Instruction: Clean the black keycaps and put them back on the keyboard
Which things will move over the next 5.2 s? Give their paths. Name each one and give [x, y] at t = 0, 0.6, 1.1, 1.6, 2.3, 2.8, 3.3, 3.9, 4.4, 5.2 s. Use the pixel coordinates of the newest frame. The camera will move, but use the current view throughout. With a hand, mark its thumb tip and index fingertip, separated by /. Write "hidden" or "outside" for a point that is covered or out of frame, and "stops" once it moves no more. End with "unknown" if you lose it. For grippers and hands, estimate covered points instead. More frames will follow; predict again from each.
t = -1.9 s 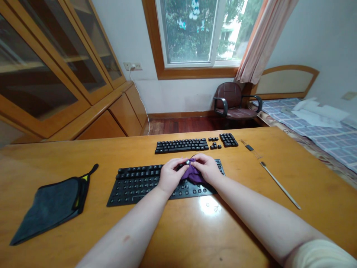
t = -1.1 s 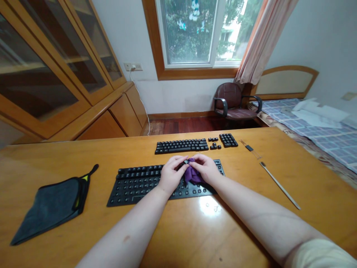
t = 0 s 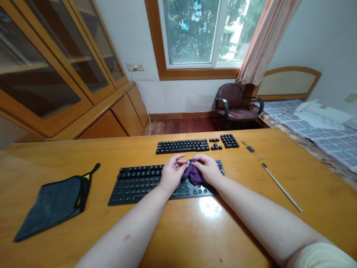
purple cleaning cloth: [194, 174] [193, 173] [194, 173] [195, 172] [197, 176] [197, 170] [223, 174] [224, 183] [218, 183] [220, 182]
black keycap: [189, 162] [187, 163] [188, 165] [188, 164] [190, 163] [185, 166] [197, 168] [197, 165] stops
left hand: [187, 165]/[184, 156] [188, 167]/[185, 157] [188, 168]/[185, 162] [188, 167]/[183, 165] [186, 164]/[186, 160] [185, 164]/[187, 160] [193, 172]/[197, 170] [195, 177]/[198, 169] [195, 177]/[199, 169] [197, 180]/[202, 170]
right hand: [192, 163]/[191, 162] [191, 163]/[191, 161] [190, 164]/[192, 162] [194, 160]/[197, 160] [193, 165]/[188, 159] [189, 170]/[185, 165] [206, 159]/[203, 154] [203, 170]/[200, 168] stops

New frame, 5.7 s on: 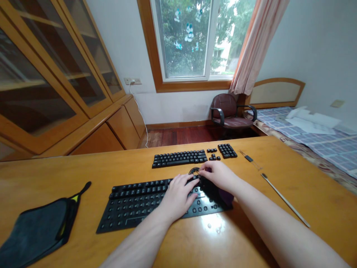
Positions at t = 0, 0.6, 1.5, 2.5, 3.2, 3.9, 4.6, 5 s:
purple cleaning cloth: [225, 197] [243, 179] [234, 157] [233, 153] [213, 201] [200, 192] stops
black keycap: [219, 145] [219, 145] [219, 146] [219, 140] [191, 174] [186, 177] [185, 177] [187, 180]
left hand: [195, 194]/[200, 180] [195, 192]/[198, 182] [195, 193]/[198, 182] [196, 193]/[198, 182] [188, 183]/[191, 178] [186, 180]/[185, 175] [185, 179]/[184, 174] [186, 182]/[185, 177]
right hand: [200, 173]/[200, 175] [222, 149]/[224, 151] [219, 146]/[220, 145] [218, 141]/[219, 141] [195, 173]/[191, 169] [191, 173]/[191, 166] [194, 170]/[195, 168] [190, 179]/[187, 164]

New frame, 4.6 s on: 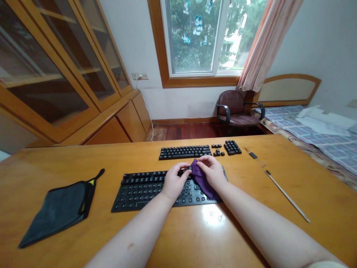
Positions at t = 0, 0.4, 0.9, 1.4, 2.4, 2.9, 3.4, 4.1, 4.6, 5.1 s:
right hand: [198, 163]/[199, 161] [194, 170]/[192, 156] [202, 162]/[204, 155] [196, 169]/[197, 164] [194, 170]/[192, 168] [194, 170]/[193, 169] [194, 169]/[194, 167] stops

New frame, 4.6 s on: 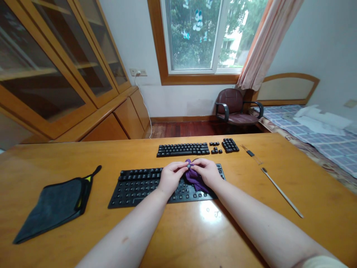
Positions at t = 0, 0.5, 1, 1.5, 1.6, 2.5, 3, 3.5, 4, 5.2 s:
purple cleaning cloth: [195, 179] [196, 180] [196, 180] [196, 180] [196, 178] [202, 187] [225, 174] [222, 187] stops
black keycap: [189, 166] [189, 166] [188, 167] [189, 167] [189, 165] [187, 170] [201, 173] [202, 168] stops
left hand: [187, 168]/[188, 164] [187, 170]/[189, 164] [188, 171]/[190, 164] [188, 171]/[189, 164] [187, 169]/[188, 163] [186, 170]/[187, 158] [196, 181]/[203, 178] [197, 182]/[201, 176] stops
right hand: [191, 167]/[191, 165] [191, 167]/[192, 164] [191, 167]/[193, 163] [191, 166]/[193, 162] [193, 163]/[194, 159] [187, 175]/[186, 170] [215, 166]/[215, 162] [209, 174]/[205, 170] stops

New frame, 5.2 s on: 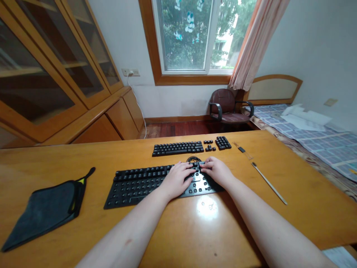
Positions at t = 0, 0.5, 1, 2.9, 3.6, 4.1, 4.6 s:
purple cleaning cloth: [215, 183] [216, 184] [221, 170] [225, 145] [211, 182] [207, 178] [207, 176]
black keycap: [219, 137] [219, 137] [219, 137] [217, 138] [192, 161] [182, 164] [184, 164]
left hand: [192, 178]/[196, 172] [192, 178]/[196, 171] [192, 178]/[196, 171] [191, 179]/[196, 172] [188, 171]/[186, 157] [184, 167]/[185, 162] [184, 167]/[185, 162]
right hand: [201, 169]/[200, 168] [202, 169]/[201, 170] [213, 160]/[211, 157] [216, 138]/[219, 138] [193, 160]/[195, 161] [194, 157]/[194, 150] [203, 162]/[209, 163]

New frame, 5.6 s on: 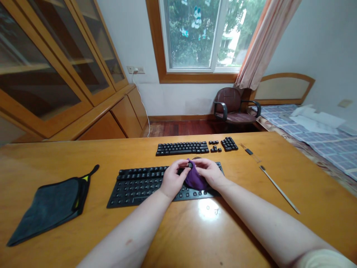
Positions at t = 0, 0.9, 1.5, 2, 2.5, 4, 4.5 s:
left hand: [188, 169]/[188, 163] [188, 169]/[191, 165] [189, 169]/[192, 162] [190, 169]/[191, 163] [190, 169]/[190, 167] stops

